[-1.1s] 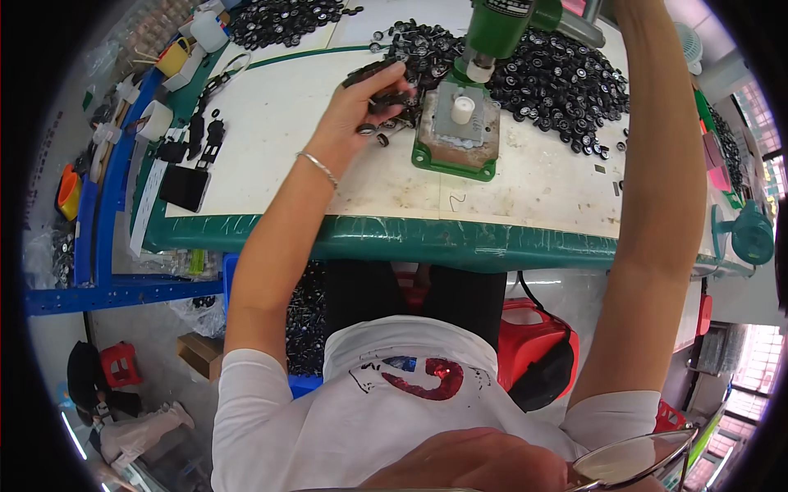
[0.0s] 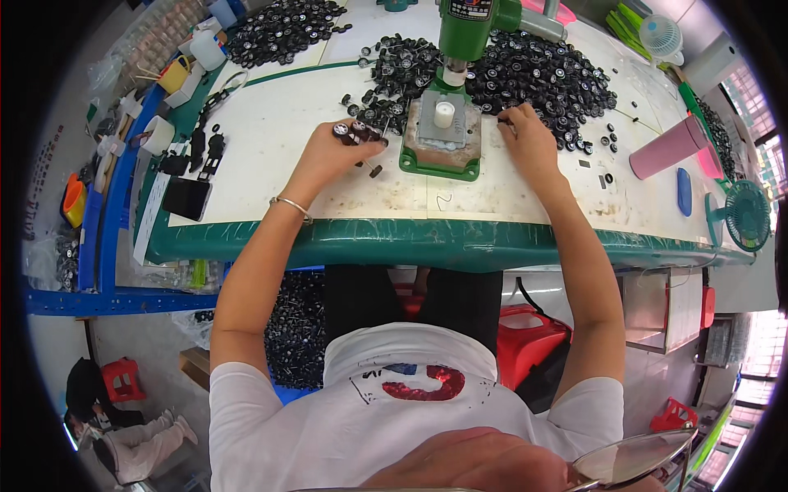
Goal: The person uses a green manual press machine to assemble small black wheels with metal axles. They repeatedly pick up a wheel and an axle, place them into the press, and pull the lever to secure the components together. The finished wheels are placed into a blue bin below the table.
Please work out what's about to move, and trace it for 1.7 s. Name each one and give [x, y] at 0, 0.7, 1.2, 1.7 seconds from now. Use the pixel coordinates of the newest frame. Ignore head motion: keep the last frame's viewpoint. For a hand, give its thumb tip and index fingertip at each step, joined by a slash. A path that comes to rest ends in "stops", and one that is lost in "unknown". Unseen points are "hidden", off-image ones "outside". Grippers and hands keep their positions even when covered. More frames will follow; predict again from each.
bunch of black wheels with metal axles: [357, 133] [363, 130] [360, 131] [415, 109]
small black wheel: [505, 119] [450, 103] stops
left hand: [376, 147]/[370, 139] [396, 141]/[392, 129] [386, 118]/[385, 118] [442, 104]/[437, 98]
right hand: [504, 127]/[505, 121] [458, 111]/[457, 99] [456, 111]/[456, 96] [546, 83]/[533, 74]

